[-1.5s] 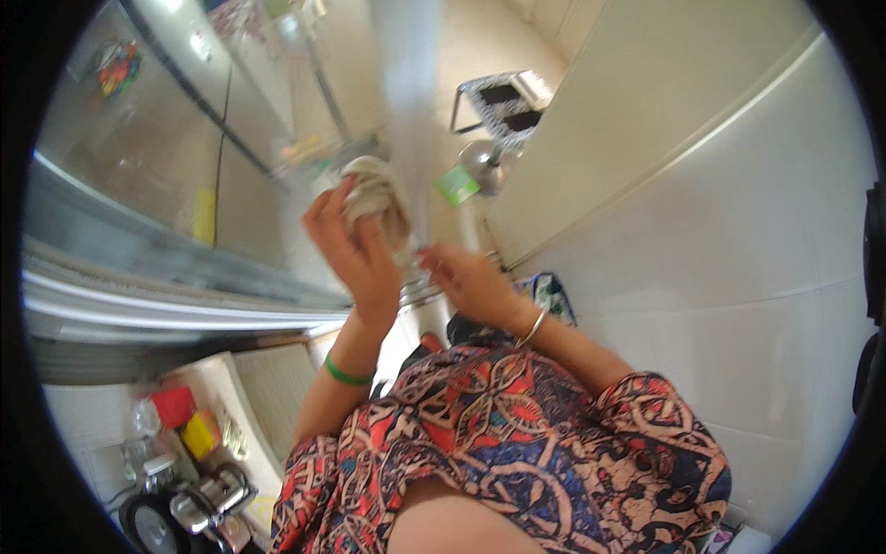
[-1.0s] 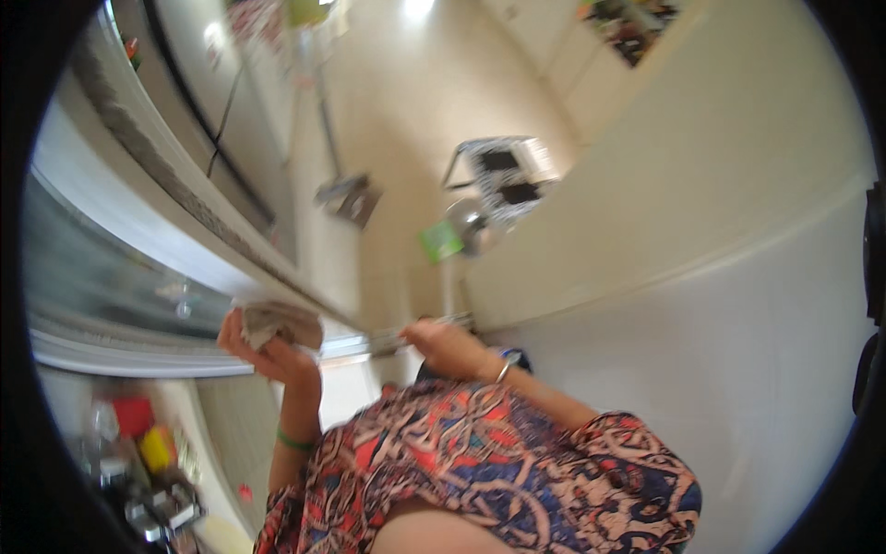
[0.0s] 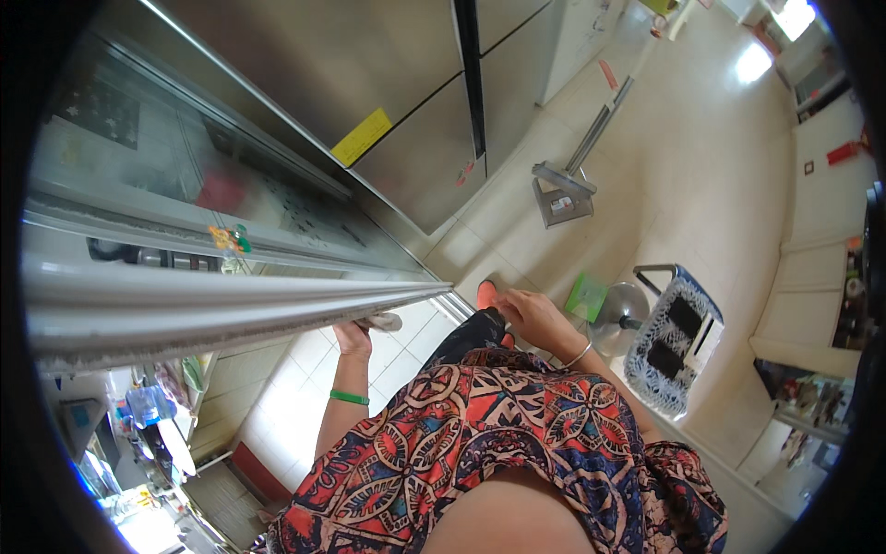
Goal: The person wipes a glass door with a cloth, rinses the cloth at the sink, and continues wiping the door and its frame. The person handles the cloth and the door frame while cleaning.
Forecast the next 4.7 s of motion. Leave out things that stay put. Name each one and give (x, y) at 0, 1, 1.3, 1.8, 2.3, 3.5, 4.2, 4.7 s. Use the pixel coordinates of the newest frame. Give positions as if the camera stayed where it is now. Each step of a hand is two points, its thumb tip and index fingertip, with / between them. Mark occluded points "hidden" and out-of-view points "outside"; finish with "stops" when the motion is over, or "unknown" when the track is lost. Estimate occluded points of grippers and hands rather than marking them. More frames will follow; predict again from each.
beige cleaning cloth: (379, 321) (386, 385) (397, 394) (438, 400) (469, 413) (435, 365) (391, 411) (349, 482)
sliding glass door: (221, 222) (244, 382) (254, 380) (273, 409) (286, 420) (296, 401) stops
left hand: (333, 296)/(350, 290) (348, 390)/(361, 382) (356, 415)/(364, 393) (420, 431)/(407, 418) (472, 438)/(464, 432) (456, 372)/(447, 385) (413, 412)/(407, 413) (376, 476)/(370, 484)
right hand: (506, 307)/(502, 302) (437, 279)/(431, 276) (434, 258)/(430, 255) (449, 296)/(444, 297) (464, 309)/(460, 309) (415, 339)/(410, 358) (385, 386)/(387, 402) (339, 456)/(341, 473)

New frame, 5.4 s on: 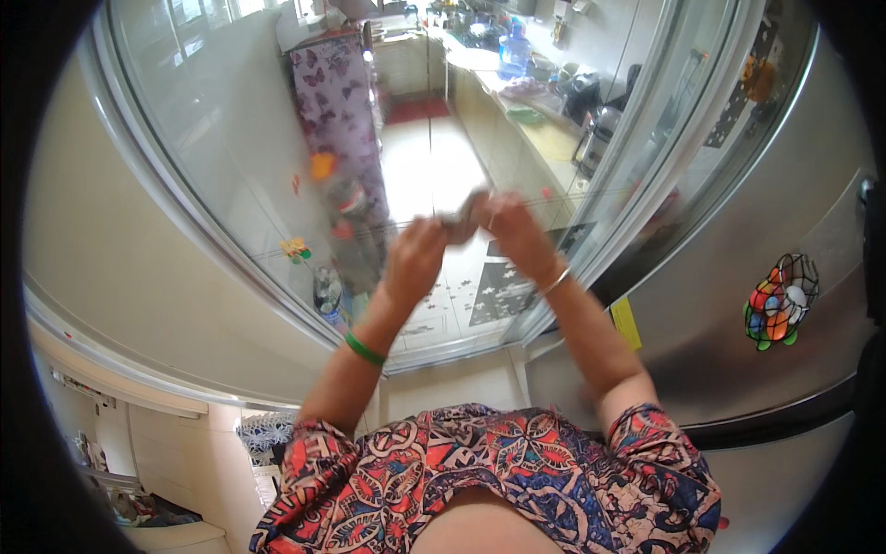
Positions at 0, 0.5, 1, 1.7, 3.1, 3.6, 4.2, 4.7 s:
beige cleaning cloth: (462, 220) (497, 235) (385, 327) (396, 316) (425, 318) (482, 308) (377, 327) (418, 430)
left hand: (440, 240)/(444, 235) (477, 268)/(479, 262) (354, 335)/(356, 326) (378, 332)/(382, 324) (397, 327)/(408, 321) (462, 308)/(470, 303) (347, 337)/(350, 331) (407, 421)/(414, 417)
right hand: (486, 225)/(480, 210) (512, 240)/(507, 234) (431, 335)/(407, 323) (425, 310)/(404, 302) (439, 335)/(423, 323) (499, 308)/(511, 308) (386, 326)/(380, 324) (562, 436)/(561, 442)

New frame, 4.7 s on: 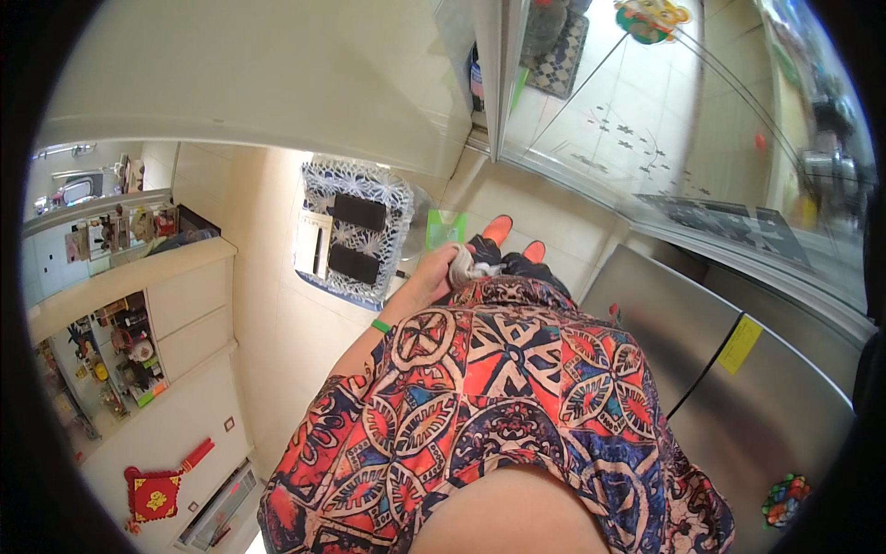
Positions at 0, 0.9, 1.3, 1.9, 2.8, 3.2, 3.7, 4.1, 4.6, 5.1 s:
beige cleaning cloth: (465, 266) hidden hidden hidden (480, 213) (543, 202) (613, 191) (766, 183) (724, 219) (739, 260)
left hand: (459, 249)/(470, 248) (399, 266)/(400, 256) (399, 244)/(401, 240) (406, 240)/(411, 240) (466, 196)/(477, 191) (538, 192)/(548, 189) (482, 177)/(493, 142) (407, 11)/outside unknown
right hand: (599, 361)/(594, 364) (576, 375)/(568, 383) (571, 365)/(563, 373) (573, 367)/(561, 374) (556, 226)/(542, 215) (569, 198)/(535, 194) (633, 204)/(624, 189) (760, 168)/(768, 181) (728, 211)/(720, 204) (739, 243)/(748, 253)

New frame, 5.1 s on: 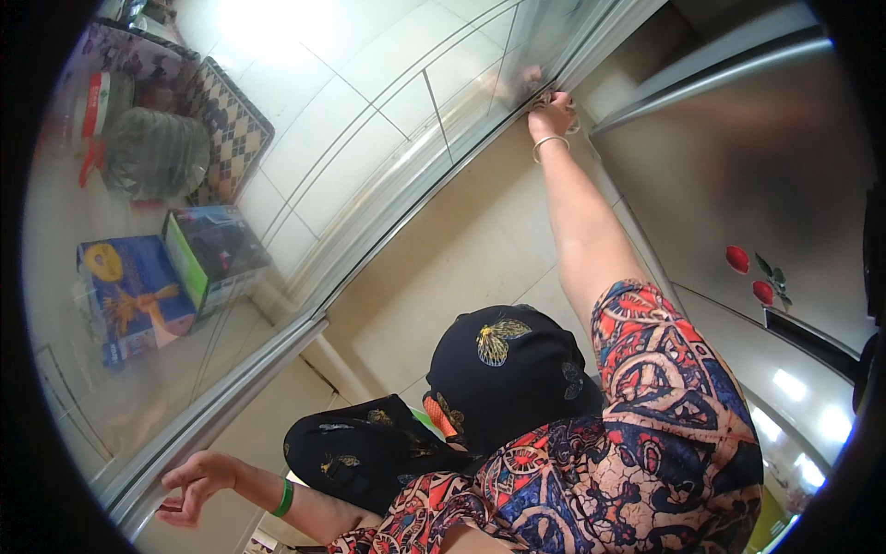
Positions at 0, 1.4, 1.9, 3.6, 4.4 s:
beige cleaning cloth: (556, 111) (526, 123) (507, 160) (548, 100) (513, 145)
left hand: (156, 473)/(159, 510) (159, 481)/(151, 496) (161, 484)/(146, 492) (165, 479)/(153, 487) (165, 473)/(160, 497)
right hand: (540, 105)/(554, 96) (528, 128)/(521, 111) (493, 165)/(488, 145) (536, 115)/(540, 100) (509, 167)/(505, 146)

